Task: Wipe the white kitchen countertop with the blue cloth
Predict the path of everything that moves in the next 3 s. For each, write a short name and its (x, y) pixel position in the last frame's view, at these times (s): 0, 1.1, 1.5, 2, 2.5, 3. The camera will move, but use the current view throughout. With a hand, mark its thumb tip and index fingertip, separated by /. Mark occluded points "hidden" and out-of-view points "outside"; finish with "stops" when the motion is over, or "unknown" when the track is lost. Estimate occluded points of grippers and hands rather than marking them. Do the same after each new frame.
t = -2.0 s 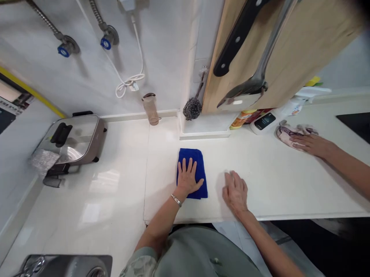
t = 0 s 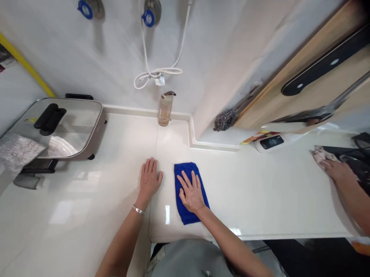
blue cloth: (190, 192) (242, 175) (264, 196) (260, 213) (234, 214) (204, 198)
right hand: (183, 192)/(178, 177) (235, 168)/(235, 158) (258, 188)/(259, 178) (251, 208)/(254, 195) (224, 210)/(227, 194) (193, 196)/(195, 178)

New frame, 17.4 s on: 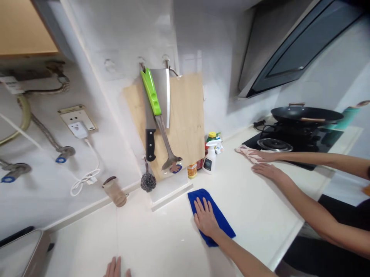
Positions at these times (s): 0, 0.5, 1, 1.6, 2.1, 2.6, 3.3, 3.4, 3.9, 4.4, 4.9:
blue cloth: (210, 216) (212, 247) outside outside (156, 276) (151, 238) (187, 272) (195, 276) (226, 252) (234, 222) (205, 219)
right hand: (197, 215)/(195, 202) (198, 248)/(191, 229) outside/(191, 264) outside outside/(132, 276) (141, 246)/(134, 234) outside/(165, 264) outside/(174, 271) (226, 264)/(214, 248) (223, 220)/(219, 206) (194, 216)/(195, 204)

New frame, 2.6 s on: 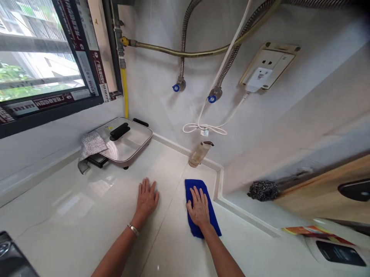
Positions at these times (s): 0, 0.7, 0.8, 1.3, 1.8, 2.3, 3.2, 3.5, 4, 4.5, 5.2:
blue cloth: (201, 208) (221, 273) outside outside outside (265, 268) (203, 249) (203, 272) outside (179, 252) (188, 208)
right hand: (191, 202)/(191, 189) (206, 262)/(206, 241) outside/(212, 256) outside outside (254, 249)/(262, 241) (188, 243)/(188, 222) outside/(185, 250) outside (175, 271)/(160, 245) (179, 207)/(175, 192)

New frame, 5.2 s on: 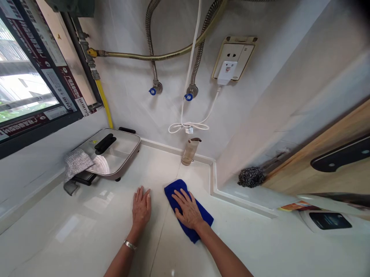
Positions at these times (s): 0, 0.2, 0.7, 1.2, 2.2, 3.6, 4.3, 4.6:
blue cloth: (187, 209) (193, 202) (204, 203) (210, 227) (216, 249) (191, 206) (169, 222) (169, 228)
left hand: (148, 196)/(149, 190) (150, 197)/(150, 190) (151, 197)/(149, 190) (152, 197)/(149, 189) (207, 243)/(210, 226) (194, 208)/(195, 195) (171, 226)/(175, 210) (171, 234)/(172, 216)
right hand: (178, 210)/(172, 195) (183, 199)/(180, 186) (194, 197)/(195, 186) (198, 217)/(199, 203) (241, 267)/(245, 250) outside/(266, 264) stops

